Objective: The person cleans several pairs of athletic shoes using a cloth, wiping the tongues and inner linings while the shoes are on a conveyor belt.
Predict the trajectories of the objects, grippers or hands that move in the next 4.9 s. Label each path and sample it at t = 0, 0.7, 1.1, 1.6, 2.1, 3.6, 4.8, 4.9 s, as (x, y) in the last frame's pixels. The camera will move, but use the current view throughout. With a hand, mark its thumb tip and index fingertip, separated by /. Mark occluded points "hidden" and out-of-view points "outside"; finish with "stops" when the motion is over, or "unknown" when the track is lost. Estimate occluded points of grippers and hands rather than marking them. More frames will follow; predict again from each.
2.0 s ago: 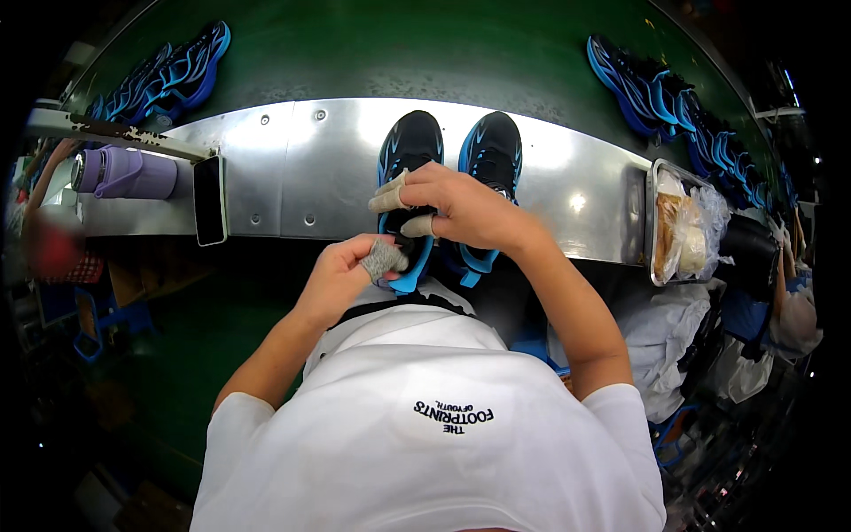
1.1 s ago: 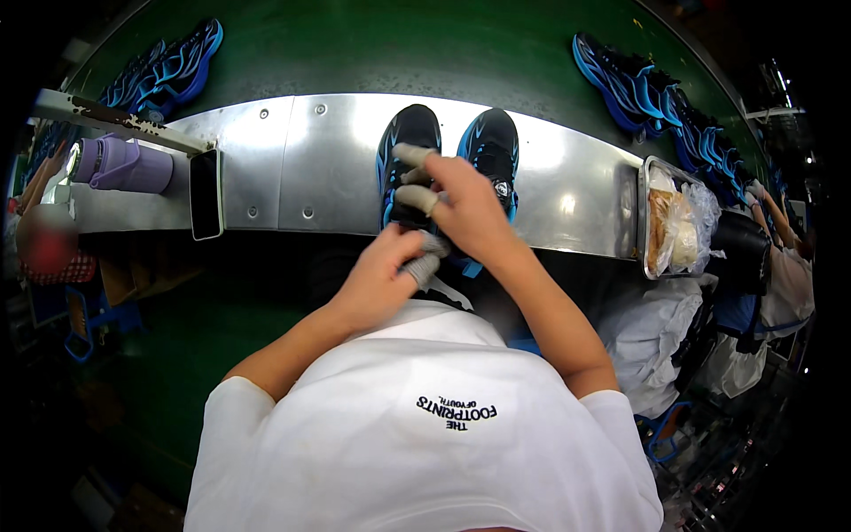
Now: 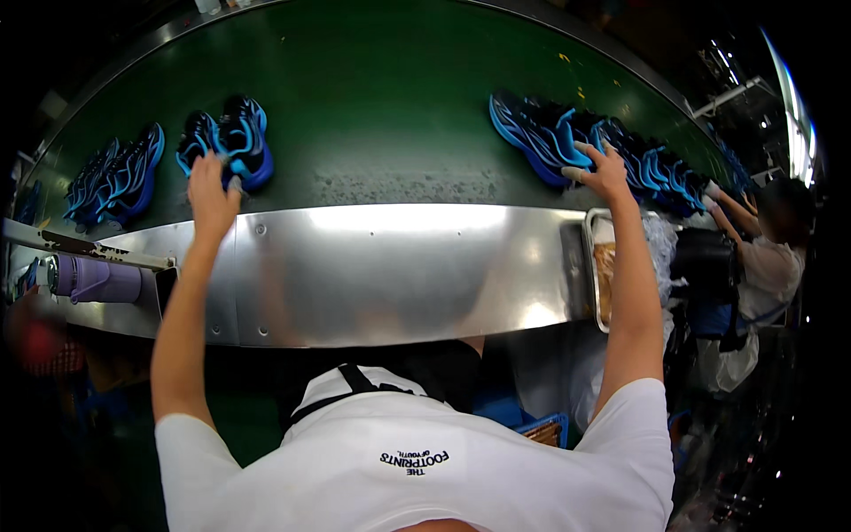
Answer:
black and blue left sneaker: (201, 149) (188, 171) stops
black and blue right sneaker: (245, 141) (229, 162) stops
black and blue left sneaker: (532, 140) (426, 208) (334, 287) (347, 298) (347, 298) (371, 300) stops
black and blue right sneaker: (572, 140) (485, 190) (411, 294) (411, 294) (411, 294) (431, 291) stops
left hand: (230, 186)/(225, 159) (388, 267)/(358, 220) (321, 297)/(316, 256) (443, 331)/(459, 294) (433, 346)/(464, 322) (385, 338)/(385, 316) (379, 321)/(379, 294) (378, 320)/(378, 291)
right hand: (563, 175)/(575, 145) (473, 252)/(483, 228) (439, 344)/(414, 318) (510, 261)/(471, 242) (501, 263)/(460, 248) (426, 328)/(415, 293) (430, 310)/(422, 281) (430, 308)/(423, 278)

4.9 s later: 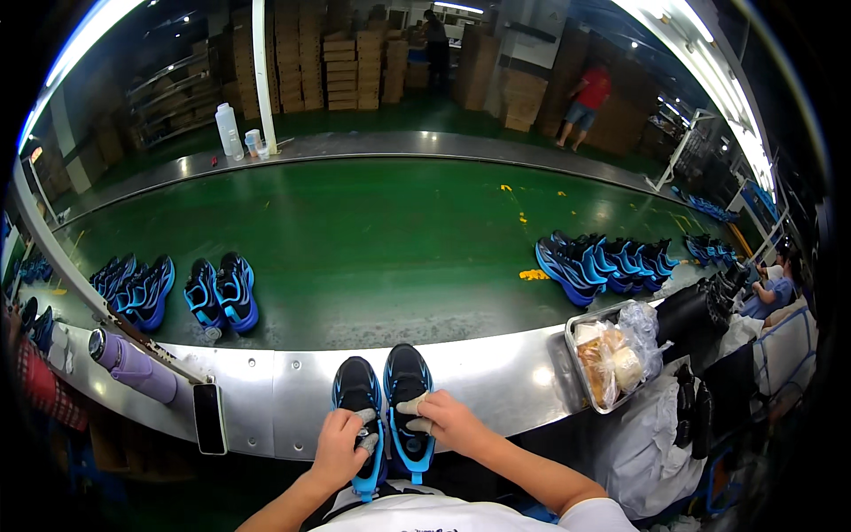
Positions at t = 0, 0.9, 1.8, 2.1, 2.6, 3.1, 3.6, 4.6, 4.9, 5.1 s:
right hand: (412, 425)/(402, 401) (414, 429)/(398, 403) (413, 431)/(400, 402) (417, 421)/(403, 390) (417, 427)/(405, 400) (415, 424)/(404, 392) (413, 425)/(404, 391) (419, 421)/(412, 383) (411, 417)/(400, 390) (397, 410)/(381, 389)

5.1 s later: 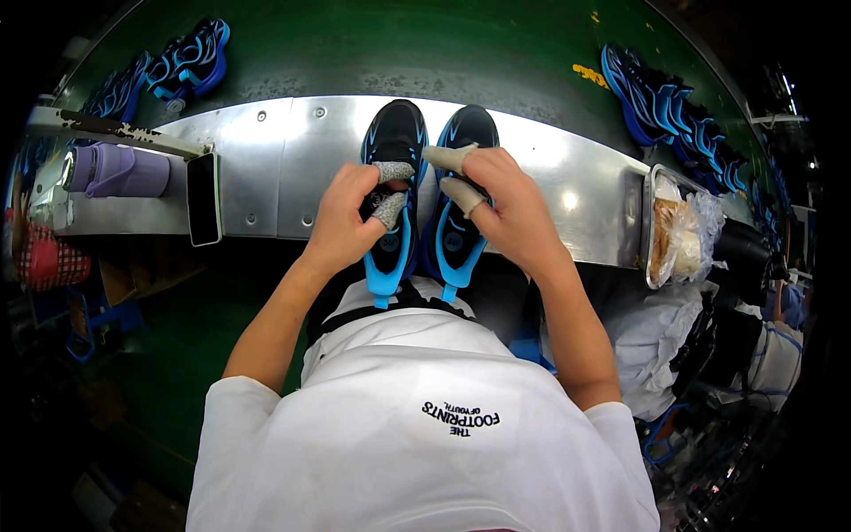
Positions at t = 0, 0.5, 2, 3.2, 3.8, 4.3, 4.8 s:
left hand: (397, 206)/(399, 172) (384, 226)/(402, 229) (383, 211)/(374, 196) (370, 234)/(370, 222) (388, 248)/(403, 226) (389, 250)/(404, 229) (463, 260)/(449, 255)
right hand: (452, 192)/(437, 155) (416, 174)/(390, 152) (414, 230)/(426, 156) (412, 219)/(399, 173) (402, 214)/(393, 186) (406, 204)/(399, 186) (480, 215)/(472, 179)

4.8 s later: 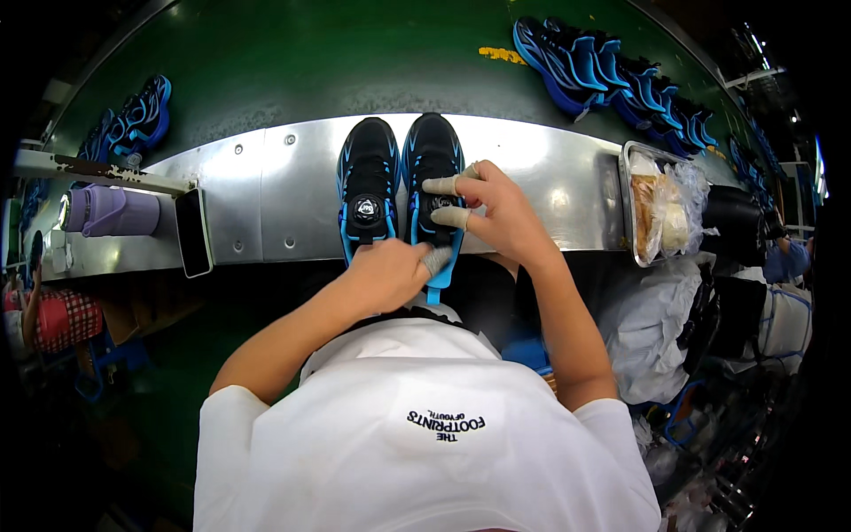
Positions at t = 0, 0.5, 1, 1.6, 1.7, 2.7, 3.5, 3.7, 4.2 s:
black and blue left sneaker: (368, 203) (254, 64) stops
black and blue right sneaker: (433, 202) (297, 51) (301, 45) stops
black and blue left sneaker: (553, 68) (553, 68) (550, 66) (398, 170) (395, 171) (406, 170) (419, 174) (420, 179) (430, 178)
black and blue right sneaker: (588, 68) (588, 68) (583, 65) (469, 163) (470, 172) (473, 184) (479, 184) (479, 186) (487, 189)
left hand: (436, 263)/(424, 261) (280, 71)/(275, 70) (335, 203)/(339, 189) (388, 187)/(369, 158) (379, 174)/(366, 141) (414, 206)/(421, 195) (432, 202)/(437, 175) (427, 186)/(423, 160) (425, 196)/(440, 177)
right hand: (443, 216)/(430, 183) (560, 122)/(565, 99) (562, 106)/(575, 96) (445, 265)/(440, 233) (477, 210)/(472, 166) (480, 207)/(470, 186) (471, 214)/(462, 195) (477, 210)/(467, 185) (498, 204)/(482, 183)

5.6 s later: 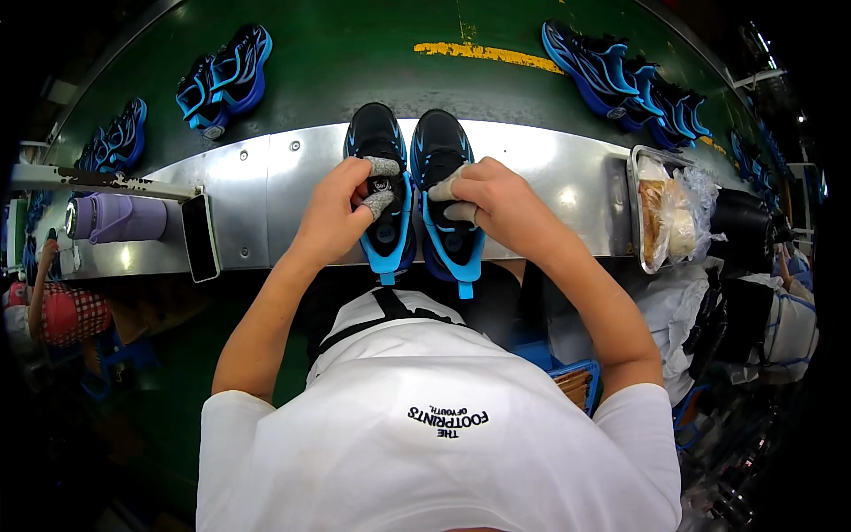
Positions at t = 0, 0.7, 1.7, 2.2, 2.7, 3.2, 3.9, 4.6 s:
black and blue right sneaker: (445, 197) (449, 196) (468, 195) (473, 195) (471, 195) (471, 194) (472, 197) (469, 200)
left hand: (387, 206)/(391, 174) (389, 204)/(391, 170) (463, 226)/(474, 218) (474, 235)/(483, 227) (473, 230)/(484, 227) (474, 234)/(487, 225) (472, 246)/(480, 255) (456, 219)/(470, 193)
right hand: (451, 217)/(432, 194) (450, 232)/(425, 187) (469, 214)/(456, 178) (475, 217)/(456, 176) (477, 213)/(464, 173) (472, 205)/(465, 171) (498, 191)/(509, 148) (449, 227)/(464, 164)

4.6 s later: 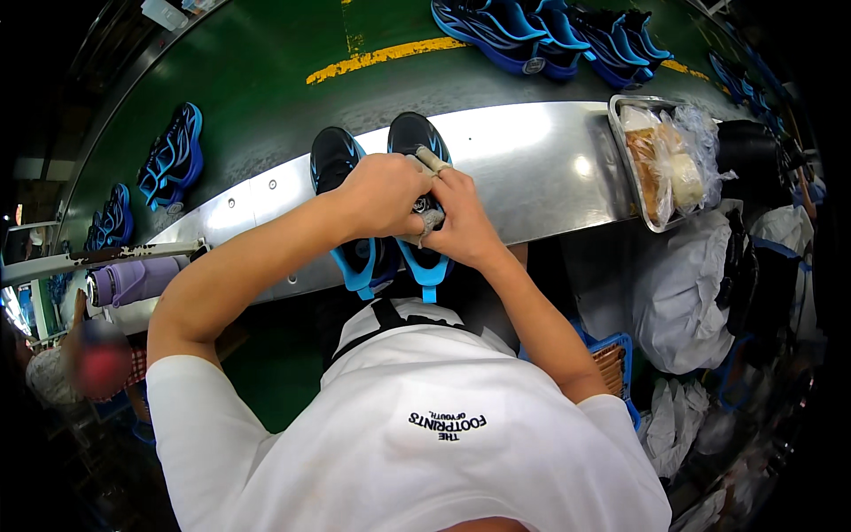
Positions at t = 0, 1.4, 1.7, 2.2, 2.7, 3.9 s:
left hand: (410, 224)/(421, 194) (426, 252)/(440, 231) (427, 250)/(443, 230) (353, 219)/(353, 192) (345, 219)/(347, 186) (356, 215)/(353, 178)
right hand: (409, 233)/(410, 167) (424, 221)/(399, 193) (414, 221)/(400, 193) (412, 193)/(398, 170) (424, 183)/(407, 167) (397, 190)/(382, 177)

